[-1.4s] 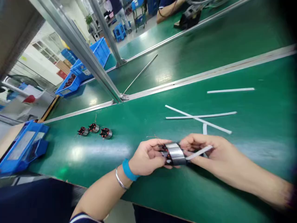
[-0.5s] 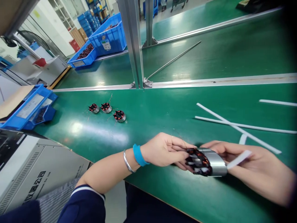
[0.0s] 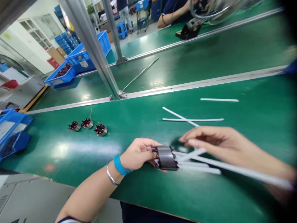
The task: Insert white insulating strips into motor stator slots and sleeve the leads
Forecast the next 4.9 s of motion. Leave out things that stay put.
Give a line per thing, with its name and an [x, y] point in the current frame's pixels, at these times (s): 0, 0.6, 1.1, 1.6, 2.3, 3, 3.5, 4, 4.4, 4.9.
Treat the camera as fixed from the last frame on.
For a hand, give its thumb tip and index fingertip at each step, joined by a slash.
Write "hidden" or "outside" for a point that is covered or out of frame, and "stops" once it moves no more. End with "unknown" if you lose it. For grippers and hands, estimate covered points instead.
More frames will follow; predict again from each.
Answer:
steel motor stator with copper windings: [165, 158] [153, 148] [172, 157] [173, 162] [155, 153] [146, 146] [155, 154] [169, 158] [171, 161] [174, 159]
white insulating strip: [188, 138] [176, 145] [191, 150] [186, 155] hidden hidden hidden hidden hidden hidden
white insulating strip: [193, 120] [193, 120] [193, 120] [193, 120] [193, 120] [208, 132] [186, 156] hidden hidden hidden
left hand: [164, 156]/[166, 152] [163, 153]/[159, 132] [172, 162]/[174, 148] [168, 161]/[164, 156] [163, 155]/[159, 149] [156, 145]/[153, 141] [164, 160]/[163, 146] [166, 165]/[171, 145] [164, 164]/[172, 148] [166, 161]/[170, 152]
right hand: [186, 144]/[186, 145] [193, 149]/[195, 153] [180, 156]/[184, 160] [172, 158]/[185, 166] [182, 124]/[181, 129] [185, 137]/[176, 132] [182, 159]/[187, 167] unknown

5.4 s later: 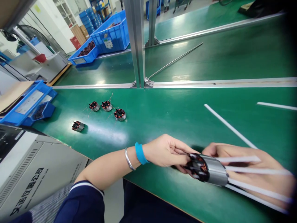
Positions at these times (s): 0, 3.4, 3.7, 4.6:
steel motor stator with copper windings: [120, 115] [158, 122] [197, 146] [197, 156]
white insulating strip: [278, 106] hidden [209, 151] [191, 151]
left hand: [193, 165]/[207, 159] [164, 129]/[157, 118] [205, 151]/[192, 139] [203, 161]/[189, 151]

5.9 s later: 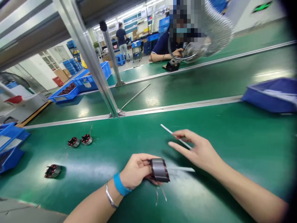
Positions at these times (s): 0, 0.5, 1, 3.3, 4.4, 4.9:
steel motor stator with copper windings: [159, 170] [154, 165] [164, 169] [152, 164] [145, 162] [155, 169]
white insulating strip: [179, 169] [177, 174] hidden [172, 172] [165, 174] [172, 176]
long white insulating strip: [178, 138] [182, 161] [180, 171] [195, 170] [200, 176] hidden
bunch of white insulating strips: hidden hidden hidden outside hidden [203, 145]
left hand: [162, 171]/[163, 161] [160, 169]/[157, 156] [161, 171]/[164, 160] [161, 165]/[155, 158] [151, 165]/[148, 157] [160, 173]/[160, 163]
right hand: [169, 145]/[172, 145] [188, 163]/[191, 167] [173, 168]/[181, 176] [288, 114]/outside unknown

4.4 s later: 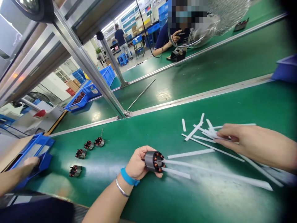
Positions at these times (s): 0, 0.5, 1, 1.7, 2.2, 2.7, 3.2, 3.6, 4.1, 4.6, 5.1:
steel motor stator with copper windings: [154, 161] [165, 167] [176, 168] [179, 174] [175, 178] [163, 167] [166, 166] [177, 170] [180, 173] [181, 176] [160, 166]
white insulating strip: [175, 172] [184, 174] hidden hidden hidden hidden hidden hidden hidden hidden hidden
long white insulating strip: [216, 173] hidden hidden hidden hidden [227, 203] [226, 196] hidden hidden hidden [230, 196]
left hand: [160, 164]/[157, 156] [170, 171]/[170, 162] [175, 176]/[176, 158] [173, 175]/[173, 168] [178, 180]/[175, 170] [169, 171]/[166, 159] [167, 169]/[167, 149] [174, 175]/[175, 155] [172, 172]/[178, 159] [178, 176]/[175, 166] [168, 166]/[164, 160]

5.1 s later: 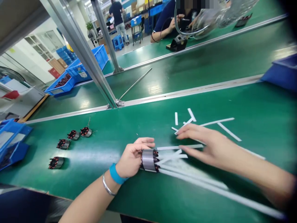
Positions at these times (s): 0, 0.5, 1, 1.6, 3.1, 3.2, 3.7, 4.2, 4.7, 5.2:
steel motor stator with copper windings: [150, 160] [152, 158] [164, 164] [170, 167] [146, 152] [151, 156] [161, 161] [163, 165] [167, 169] [155, 164]
long white insulating strip: [218, 191] [218, 183] hidden hidden hidden hidden hidden hidden hidden hidden
white insulating strip: [180, 147] [175, 161] [181, 158] [182, 158] hidden hidden hidden hidden hidden hidden
left hand: [158, 160]/[154, 153] [160, 164]/[159, 151] [164, 164]/[164, 152] [163, 168]/[166, 161] [153, 155]/[153, 145] [155, 156]/[156, 147] [158, 166]/[164, 149] [157, 168]/[163, 154] [159, 166]/[167, 155] [157, 164]/[161, 155]
right hand: [180, 145]/[178, 143] [183, 163]/[190, 165] [168, 163]/[177, 166] [164, 165]/[175, 172] [177, 154]/[173, 158] [176, 152]/[175, 158] [165, 163]/[177, 166] [164, 165]/[173, 170] [169, 168]/[182, 172] [175, 162]/[187, 169]

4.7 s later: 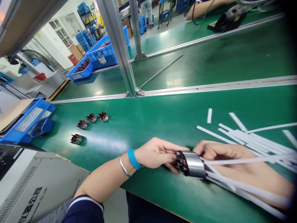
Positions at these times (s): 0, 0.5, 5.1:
steel motor stator with copper windings: [191, 165] [180, 157] hidden
left hand: [182, 160]/[192, 151] [183, 158]/[186, 150] [166, 119]/[170, 117]
right hand: [198, 164]/[211, 172] [213, 160]/[222, 170] [185, 131]/[191, 137]

